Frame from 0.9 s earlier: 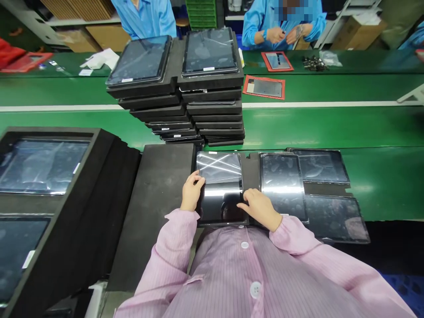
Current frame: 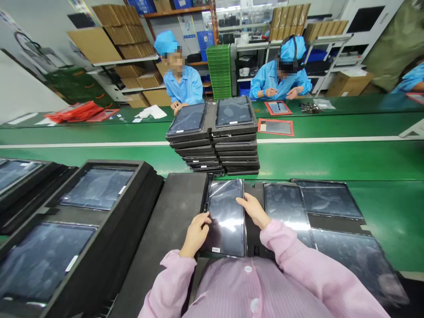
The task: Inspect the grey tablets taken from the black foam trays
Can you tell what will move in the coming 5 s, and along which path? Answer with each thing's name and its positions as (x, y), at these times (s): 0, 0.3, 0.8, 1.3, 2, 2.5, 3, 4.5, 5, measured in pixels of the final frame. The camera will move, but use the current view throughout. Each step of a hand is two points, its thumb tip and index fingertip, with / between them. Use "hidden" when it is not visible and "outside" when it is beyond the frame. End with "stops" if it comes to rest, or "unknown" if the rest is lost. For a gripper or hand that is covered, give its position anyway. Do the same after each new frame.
grey tablet: (225, 217) (221, 215) (235, 225) (243, 228) (249, 210) (276, 239) (279, 243) (267, 223) (265, 197)
clear protective film: (225, 217) (221, 218) hidden hidden (247, 209) (270, 236) (272, 241) (263, 222) (264, 197)
left hand: (208, 224)/(210, 222) (210, 215)/(207, 212) (213, 235)/(223, 226) (219, 241)/(229, 228) (223, 189)/(227, 197) (257, 201)/(265, 208) (257, 204)/(268, 210) (247, 196)/(259, 204) (238, 192)/(243, 190)
right hand: (234, 198)/(236, 201) (243, 214)/(246, 213) (258, 225)/(257, 219) (266, 226)/(263, 219) (279, 192)/(266, 179) (299, 197)/(285, 169) (304, 206)/(289, 178) (280, 214)/(285, 165) (301, 204)/(294, 176)

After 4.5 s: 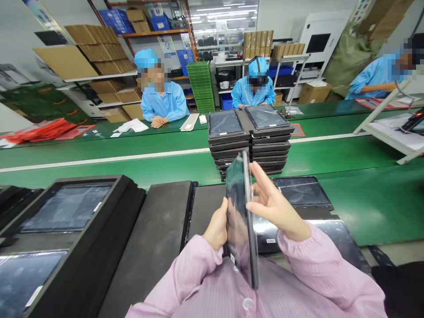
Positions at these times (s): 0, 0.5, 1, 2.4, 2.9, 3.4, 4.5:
grey tablet: (241, 216) (236, 193) (237, 194) (312, 224) (218, 219) hidden (231, 189)
clear protective film: (238, 216) (236, 193) (237, 194) (241, 214) (218, 219) hidden (231, 189)
left hand: (226, 197)/(237, 202) (216, 193)/(221, 190) (208, 193)/(206, 191) (222, 227)/(222, 241) (211, 214)/(206, 208) unknown
right hand: (245, 204)/(248, 163) (260, 192)/(257, 171) (275, 194)/(266, 181) (275, 210)/(270, 229) (234, 215)/(237, 216) (273, 211)/(275, 206) unknown

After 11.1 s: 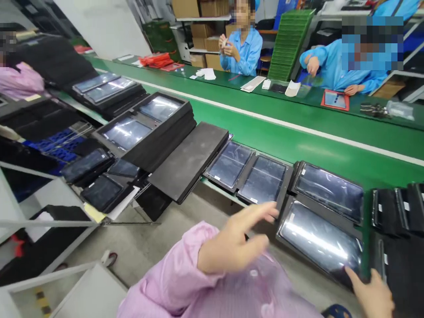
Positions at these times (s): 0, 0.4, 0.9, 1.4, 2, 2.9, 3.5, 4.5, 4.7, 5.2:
clear protective film: (229, 164) (229, 164) (229, 164) (229, 164) (229, 163) (228, 158) (230, 152) (239, 156) stops
clear protective film: (263, 180) (263, 180) (263, 180) (263, 180) (263, 180) (263, 180) (263, 180) (261, 188) (261, 184) (256, 190)
black foam tray: (246, 172) (248, 162) (244, 166) (243, 170) (249, 167) stops
left hand: (259, 243)/(273, 212) (206, 177)/(209, 172) (219, 168)/(217, 162) (217, 171)/(219, 163) (215, 168)/(220, 168) (214, 155)/(225, 154) (215, 153)/(225, 158) (245, 201)/(252, 197) (246, 187)/(252, 176) (245, 175)/(249, 163)
right hand: (347, 258)/(357, 256) (273, 196)/(277, 192) (272, 189)/(288, 195) (274, 185)/(285, 187) (249, 153)/(246, 156) (231, 175)/(229, 177) (228, 175)/(227, 172) (282, 166)/(279, 168) (274, 174)/(269, 179) (275, 207)/(263, 201)

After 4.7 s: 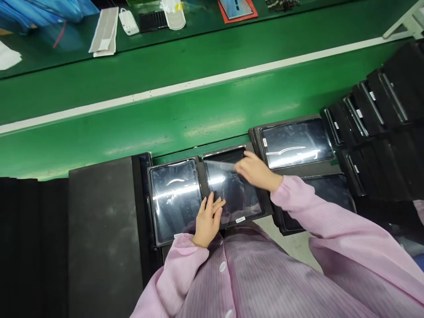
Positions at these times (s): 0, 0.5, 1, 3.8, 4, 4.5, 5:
grey tablet: (176, 200) (176, 200) (176, 200) (186, 212) (176, 238) (166, 246) (195, 219)
grey tablet: (233, 187) (233, 187) (233, 187) (182, 206) (175, 229) (167, 234) (217, 216)
clear protective film: (176, 200) (176, 200) (176, 200) hidden hidden hidden (194, 219)
clear protective film: (232, 190) (232, 204) (224, 161) hidden hidden hidden hidden
left hand: (219, 209)/(215, 190) (207, 197)/(199, 175) (201, 191)/(193, 164) unknown
right hand: (237, 170)/(236, 177) (262, 204)/(247, 208) (237, 160)/(239, 165) (191, 224)/(200, 202) (190, 246)/(197, 214) (183, 255)/(197, 220) (199, 226)/(204, 198)

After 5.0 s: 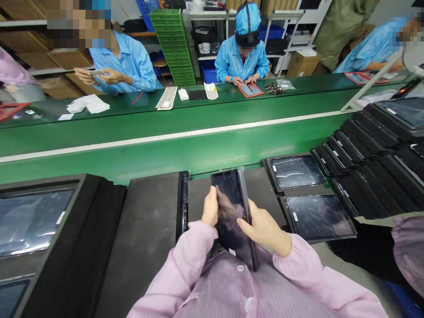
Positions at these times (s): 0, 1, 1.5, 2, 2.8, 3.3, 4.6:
grey tablet: (232, 216) (230, 226) (229, 226) (230, 225) (230, 226) (232, 227) (231, 234)
grey tablet: (248, 215) (235, 225) (234, 225) (235, 224) (234, 225) (237, 226) (240, 232)
left hand: (212, 187)/(217, 190) (223, 188)/(223, 180) (223, 187)/(222, 180) (223, 187)/(224, 179) (226, 195)/(224, 177) (222, 206)/(222, 189) (208, 196)/(211, 172)
right hand: (237, 219)/(238, 201) (226, 187)/(224, 180) (225, 187)/(224, 180) (226, 187)/(225, 180) (226, 197)/(224, 180) (231, 199)/(229, 185) (235, 194)/(221, 168)

